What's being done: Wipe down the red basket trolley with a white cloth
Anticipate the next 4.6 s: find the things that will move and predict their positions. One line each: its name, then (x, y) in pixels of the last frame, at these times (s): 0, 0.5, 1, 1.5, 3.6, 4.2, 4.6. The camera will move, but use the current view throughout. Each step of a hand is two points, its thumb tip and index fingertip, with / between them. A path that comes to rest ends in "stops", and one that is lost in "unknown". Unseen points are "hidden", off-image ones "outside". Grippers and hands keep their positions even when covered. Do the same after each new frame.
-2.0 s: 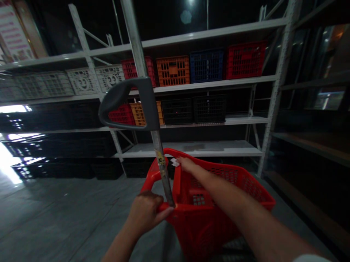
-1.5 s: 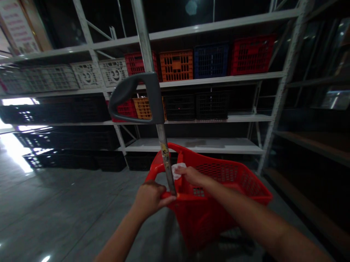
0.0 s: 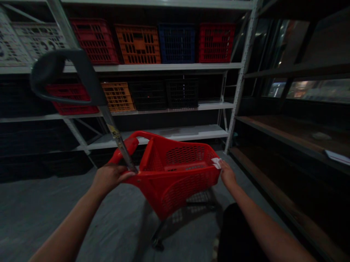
white cloth: (217, 163) (169, 167) (205, 160) (185, 175) (186, 232) (172, 214) (171, 225)
right hand: (221, 170)/(215, 161) (170, 175)/(163, 164) (210, 166)/(204, 159) (195, 180)/(186, 173) (174, 182)/(172, 178) (180, 205)/(176, 196) (193, 187)/(193, 189)

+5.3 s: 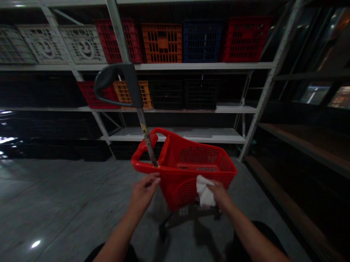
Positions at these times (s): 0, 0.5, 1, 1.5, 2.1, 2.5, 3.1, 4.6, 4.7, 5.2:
red basket trolley: (187, 167) (186, 166) (183, 165) (184, 165) (183, 166) (184, 165) (184, 166) (179, 165) (179, 165) (176, 165)
white cloth: (205, 191) (198, 173) (193, 167) (163, 160) (164, 168) (163, 167) (165, 167) (197, 171) (177, 168) (196, 175)
left hand: (161, 179)/(161, 180) (157, 160)/(151, 164) (154, 158)/(147, 162) (154, 158)/(147, 162) (154, 157)/(148, 162) (153, 158)/(146, 162) (153, 157)/(147, 161) (148, 155)/(141, 160) (148, 155)/(141, 159) (144, 154)/(136, 158)
right hand: (204, 184)/(199, 179) (181, 174)/(178, 165) (197, 175)/(188, 169) (169, 165)/(164, 156) (169, 171)/(163, 165) (174, 172)/(165, 164) (171, 170)/(165, 163) (202, 176)/(194, 169) (181, 172)/(175, 166) (204, 180)/(195, 171)

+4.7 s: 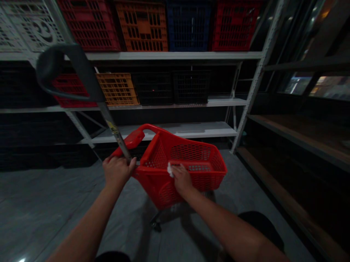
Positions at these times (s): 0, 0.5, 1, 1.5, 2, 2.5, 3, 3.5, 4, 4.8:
red basket trolley: (172, 166) (169, 166) (170, 162) (165, 161) (163, 163) (162, 163) (167, 167) (166, 170) stops
white cloth: (170, 170) (191, 175) (208, 173) (206, 164) (195, 180) (183, 193) (210, 166) (198, 183) (186, 163) (185, 163)
left hand: (136, 159)/(128, 164) (131, 158)/(122, 164) (176, 171)/(175, 163) (190, 176)/(188, 181) (181, 179)/(179, 186) (175, 184)/(173, 191) (163, 190)/(162, 196) (194, 197)/(188, 200) (188, 200)/(180, 204) (179, 208)/(170, 209)
right hand: (175, 173)/(167, 168) (200, 179)/(189, 171) (212, 182)/(205, 174) (210, 169)/(203, 166) (202, 185)/(194, 181) (191, 206)/(182, 199) (220, 171)/(210, 166) (201, 188)/(197, 186) (187, 163)/(186, 166) (187, 164)/(184, 165)

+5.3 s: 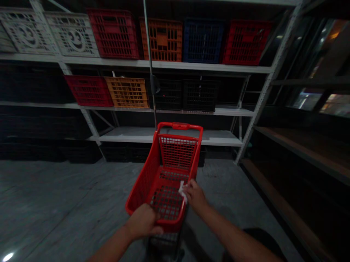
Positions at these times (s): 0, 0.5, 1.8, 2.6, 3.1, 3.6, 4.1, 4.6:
white cloth: (183, 191) (182, 187) (206, 154) (220, 146) (204, 164) (217, 158) (227, 156) (219, 167)
left hand: (163, 235)/(154, 224) (182, 209)/(177, 209) (151, 214)/(145, 219) (140, 206)/(132, 215) (191, 173)/(186, 172) (189, 171)/(184, 173) (189, 172)/(184, 174) (184, 174)/(180, 176)
right hand: (185, 189)/(183, 192) (182, 192)/(177, 192) (207, 157)/(202, 156) (222, 152)/(217, 148) (210, 168)/(205, 164) (221, 160)/(220, 155) (228, 157)/(228, 155) (221, 169)/(221, 166)

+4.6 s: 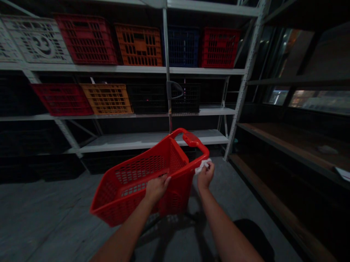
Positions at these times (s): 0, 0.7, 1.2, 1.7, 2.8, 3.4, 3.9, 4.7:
white cloth: (203, 166) (197, 146) (189, 162) (187, 164) (187, 137) (180, 140) (179, 154) (198, 160)
left hand: (170, 177)/(167, 180) (170, 179)/(164, 174) (183, 175)/(171, 170) (183, 176)/(171, 172) (175, 181)/(166, 173) (175, 188)/(165, 179) (174, 192)/(163, 183) (173, 185)/(163, 180)
right hand: (205, 168)/(205, 165) (198, 145)/(194, 145) (191, 161)/(189, 165) (188, 165)/(187, 167) (193, 142)/(186, 140) (180, 143)/(178, 144) (179, 152)/(182, 155) (197, 173)/(195, 163)

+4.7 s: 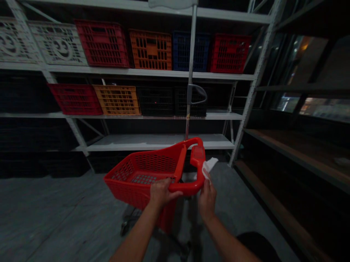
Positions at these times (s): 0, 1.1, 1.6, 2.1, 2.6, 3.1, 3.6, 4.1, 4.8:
red basket trolley: (157, 180) (157, 180) (156, 177) (154, 179) (154, 180) (150, 179) (150, 180) (152, 180) (154, 179)
white cloth: (208, 167) (190, 153) (187, 155) (200, 145) (190, 163) (185, 176) (180, 155) (185, 161) (198, 157)
left hand: (181, 191)/(170, 185) (173, 187)/(165, 180) (164, 184)/(155, 182) (149, 189)/(140, 188) (151, 187)/(143, 188) (140, 189)/(135, 185) (141, 190)/(136, 186) (149, 189)/(141, 188) (149, 188)/(141, 186)
right hand: (208, 180)/(204, 169) (188, 153)/(188, 156) (188, 157)/(185, 154) (206, 145)/(202, 138) (186, 164)/(183, 162) (173, 166)/(177, 169) (182, 158)/(182, 159) (189, 165)/(182, 163) (198, 154)/(193, 150)

